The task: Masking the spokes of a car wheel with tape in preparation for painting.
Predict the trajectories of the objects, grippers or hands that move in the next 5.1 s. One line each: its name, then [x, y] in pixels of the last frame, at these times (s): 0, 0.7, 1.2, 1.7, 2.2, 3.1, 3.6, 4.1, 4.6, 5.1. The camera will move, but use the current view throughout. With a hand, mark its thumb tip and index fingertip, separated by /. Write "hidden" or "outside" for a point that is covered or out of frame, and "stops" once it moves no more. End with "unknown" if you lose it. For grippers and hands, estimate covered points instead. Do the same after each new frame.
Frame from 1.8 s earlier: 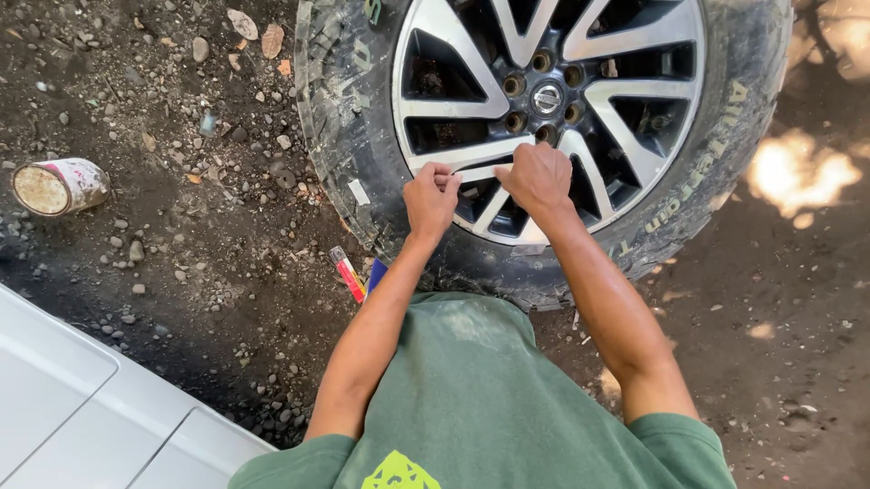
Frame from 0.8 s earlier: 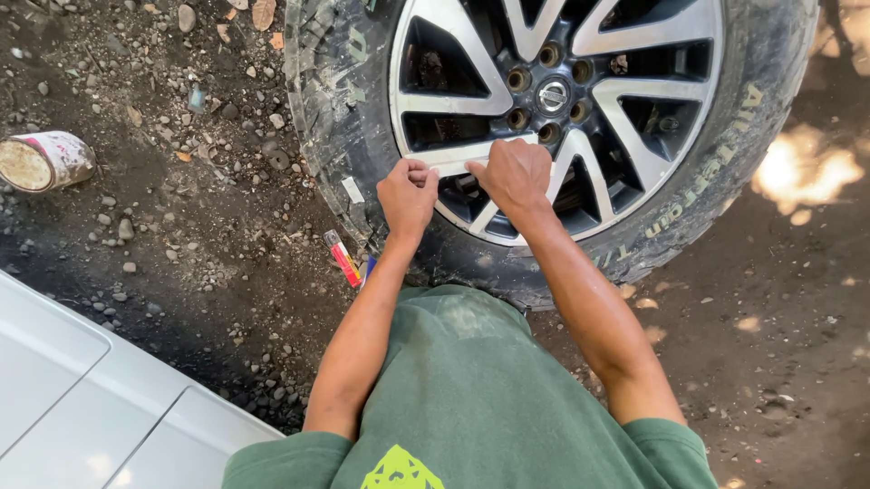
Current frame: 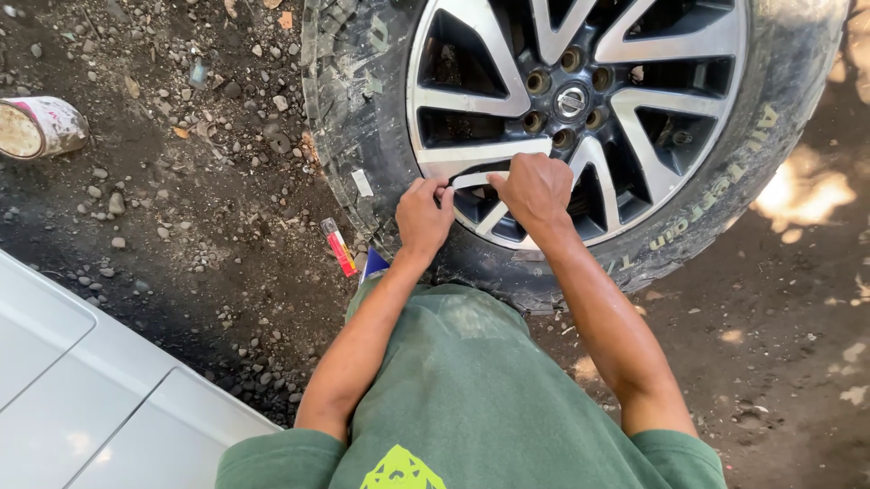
roll of masking tape: [530, 177] [535, 192] [531, 182] [533, 176] [540, 173] [531, 194] [501, 170] stops
left hand: [450, 189]/[445, 184] [471, 189]/[467, 188] [465, 179]/[458, 180] [464, 173]/[457, 174] [476, 175]/[466, 182] [468, 192]/[466, 192] [429, 170]/[424, 172] [429, 167]/[423, 174] [416, 159]/[404, 160] [479, 210]/[447, 164]
right hand: [488, 178]/[522, 181] [496, 191]/[536, 199] [495, 185]/[528, 188] [496, 178]/[529, 180] [509, 175]/[540, 178] [494, 194]/[526, 192] [467, 173]/[498, 175] [466, 166]/[499, 169] stops

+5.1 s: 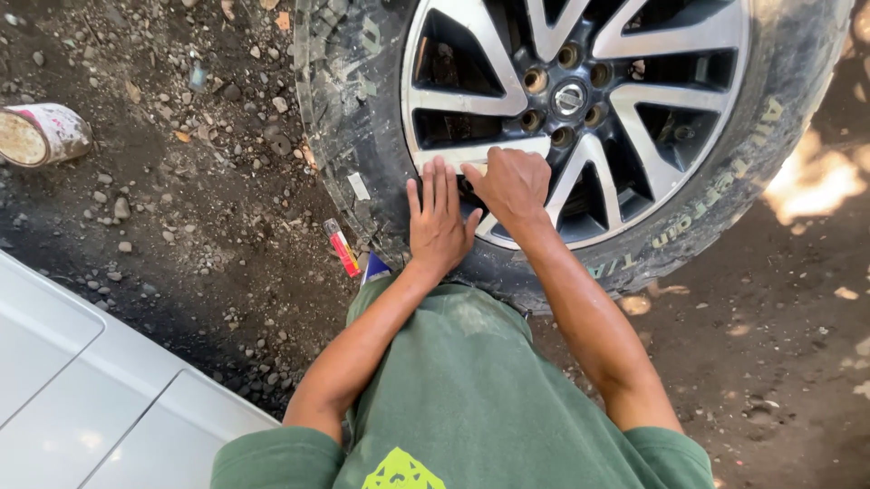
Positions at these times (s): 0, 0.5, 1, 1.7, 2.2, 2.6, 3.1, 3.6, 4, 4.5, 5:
roll of masking tape: [500, 170] [511, 182] [548, 165] [542, 162] [575, 175] [577, 152] [597, 151] [595, 150] [655, 155] [632, 213] [619, 201]
left hand: [480, 213]/[447, 167] [484, 210]/[452, 166] [482, 209]/[451, 164] [495, 200]/[488, 154] [480, 194]/[494, 154] [510, 199]/[499, 150] [540, 193]/[532, 147] [553, 198]/[539, 144] [548, 197]/[527, 141] [566, 195]/[553, 141] [472, 216]/[446, 164]
right hand: [465, 168]/[495, 170] [486, 188]/[499, 185] [517, 163]/[548, 168] [518, 159]/[543, 165] [537, 179]/[561, 189] [552, 153]/[571, 153] [554, 151]/[565, 149] [547, 151]/[553, 161] [635, 135]/[641, 126] [641, 206]/[645, 192] [616, 200]/[624, 179]

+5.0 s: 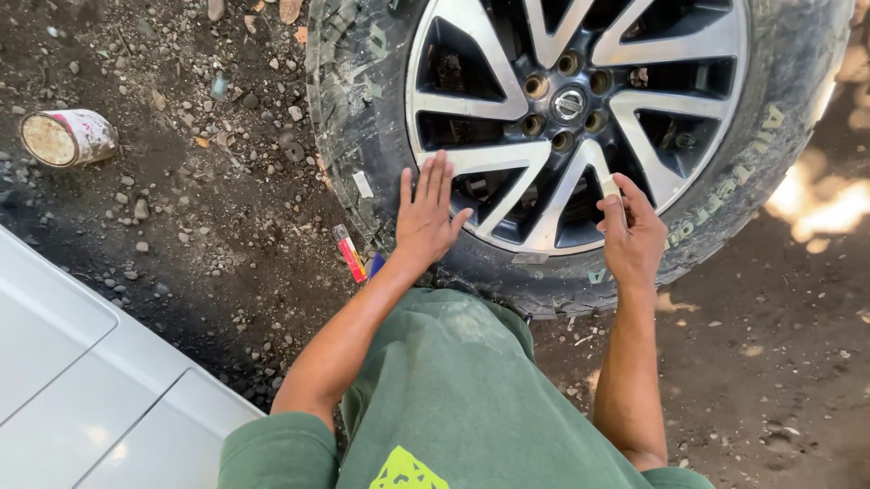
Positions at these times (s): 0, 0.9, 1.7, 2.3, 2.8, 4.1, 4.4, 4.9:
roll of masking tape: [613, 198] [499, 254] hidden hidden hidden hidden [514, 144] [511, 153]
left hand: [470, 213]/[445, 162] [465, 242]/[463, 238] [431, 181]/[421, 189] [432, 180]/[422, 189] [432, 181]/[422, 190] [466, 236]/[424, 191] [467, 226]/[456, 192] [476, 220]/[463, 196]
right hand: [610, 197]/[618, 176] [480, 254]/[486, 234] [456, 173]/[473, 161] [451, 172]/[471, 161] [451, 172]/[471, 160] [454, 168]/[467, 155] [462, 160]/[465, 152] [459, 160]/[462, 156]

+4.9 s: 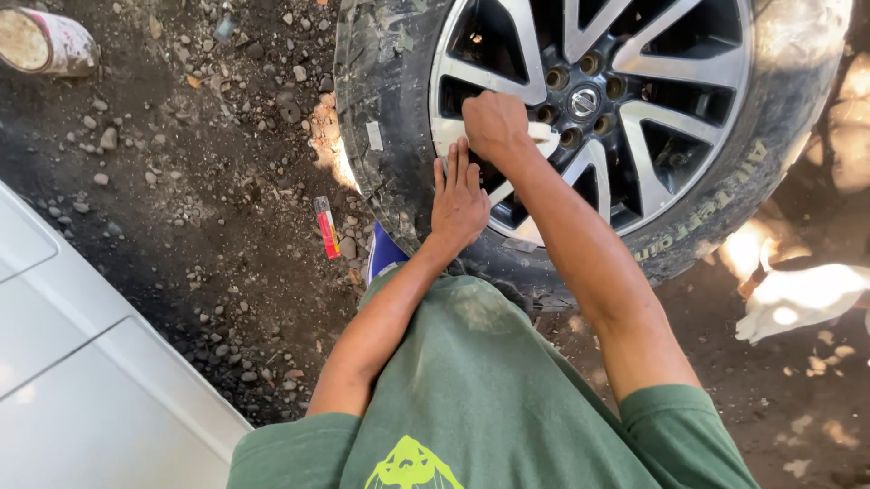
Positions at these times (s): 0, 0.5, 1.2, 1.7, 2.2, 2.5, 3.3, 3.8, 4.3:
roll of masking tape: [527, 130] [524, 131] [563, 176] [595, 213] [526, 235] [484, 229] [507, 211] [488, 204] [481, 201]
left hand: [481, 191]/[473, 164] [490, 192]/[475, 169] [495, 187]/[481, 165] [505, 176]/[474, 158] [512, 228]/[506, 210] [470, 222]/[468, 214] [437, 124]/[452, 140] [430, 115]/[444, 133] [404, 73]/[411, 53]
right hand: [476, 127]/[479, 125] [470, 136]/[480, 124] [490, 109]/[490, 109] [599, 189]/[597, 178] [517, 238]/[508, 220] [477, 228]/[484, 197] [510, 184]/[513, 178] [441, 185]/[444, 191] [433, 184]/[436, 184]

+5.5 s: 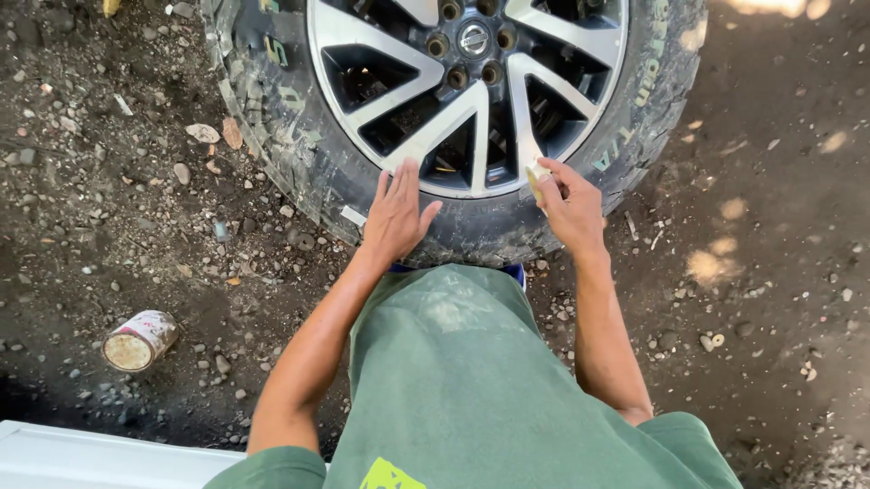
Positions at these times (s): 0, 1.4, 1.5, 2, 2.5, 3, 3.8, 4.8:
roll of masking tape: [541, 186] [568, 131] [570, 119] [564, 39] stops
small razor blade: [536, 186] [536, 186] [536, 186] [536, 186] [536, 186] [533, 190] [516, 190] [500, 73]
left hand: [438, 204]/[409, 162] [508, 142]/[476, 98] [521, 123]/[485, 80] [370, 190]/[359, 180] [364, 212]/[343, 207] [416, 199]/[404, 195] [510, 183]/[512, 198] [491, 98]/[491, 67]
right hand: [543, 179]/[541, 162] [566, 132]/[570, 109] [568, 125]/[571, 102] [565, 68]/[561, 50] [571, 72]/[572, 44] [546, 192]/[537, 177] [540, 183]/[533, 171] [513, 66]/[510, 52]

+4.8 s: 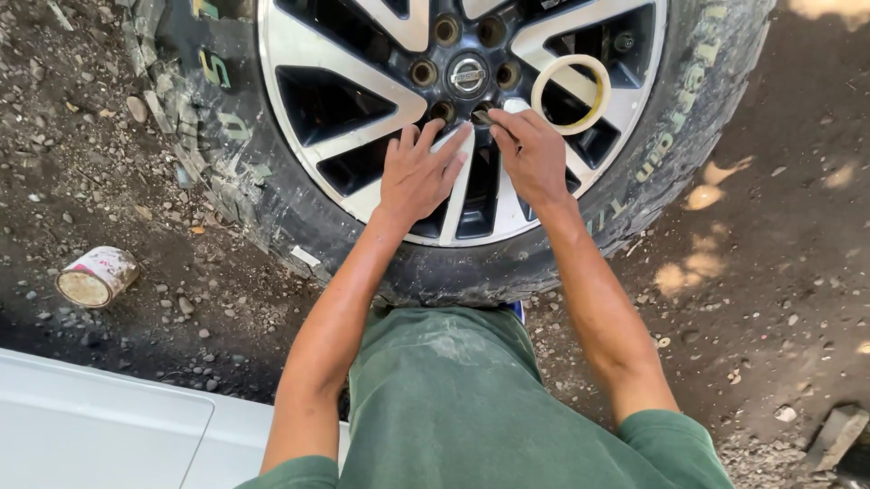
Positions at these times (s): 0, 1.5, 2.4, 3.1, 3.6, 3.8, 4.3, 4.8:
small razor blade: [481, 117] [476, 118] [476, 121] [479, 126] [481, 133] [484, 137] [485, 142] [498, 144]
left hand: [462, 158]/[466, 124] [442, 144]/[453, 119] [445, 146]/[458, 117] [444, 147]/[458, 121] [444, 146]/[458, 121] [444, 147]/[458, 121] [444, 148]/[457, 120] [443, 141]/[454, 115]
right hand: [491, 129]/[490, 113] [488, 130]/[477, 113] [488, 136]/[480, 120] [485, 146]/[482, 128] [485, 151]/[485, 133] [484, 155]/[485, 137] [484, 158]/[487, 143] [496, 159]/[503, 144]

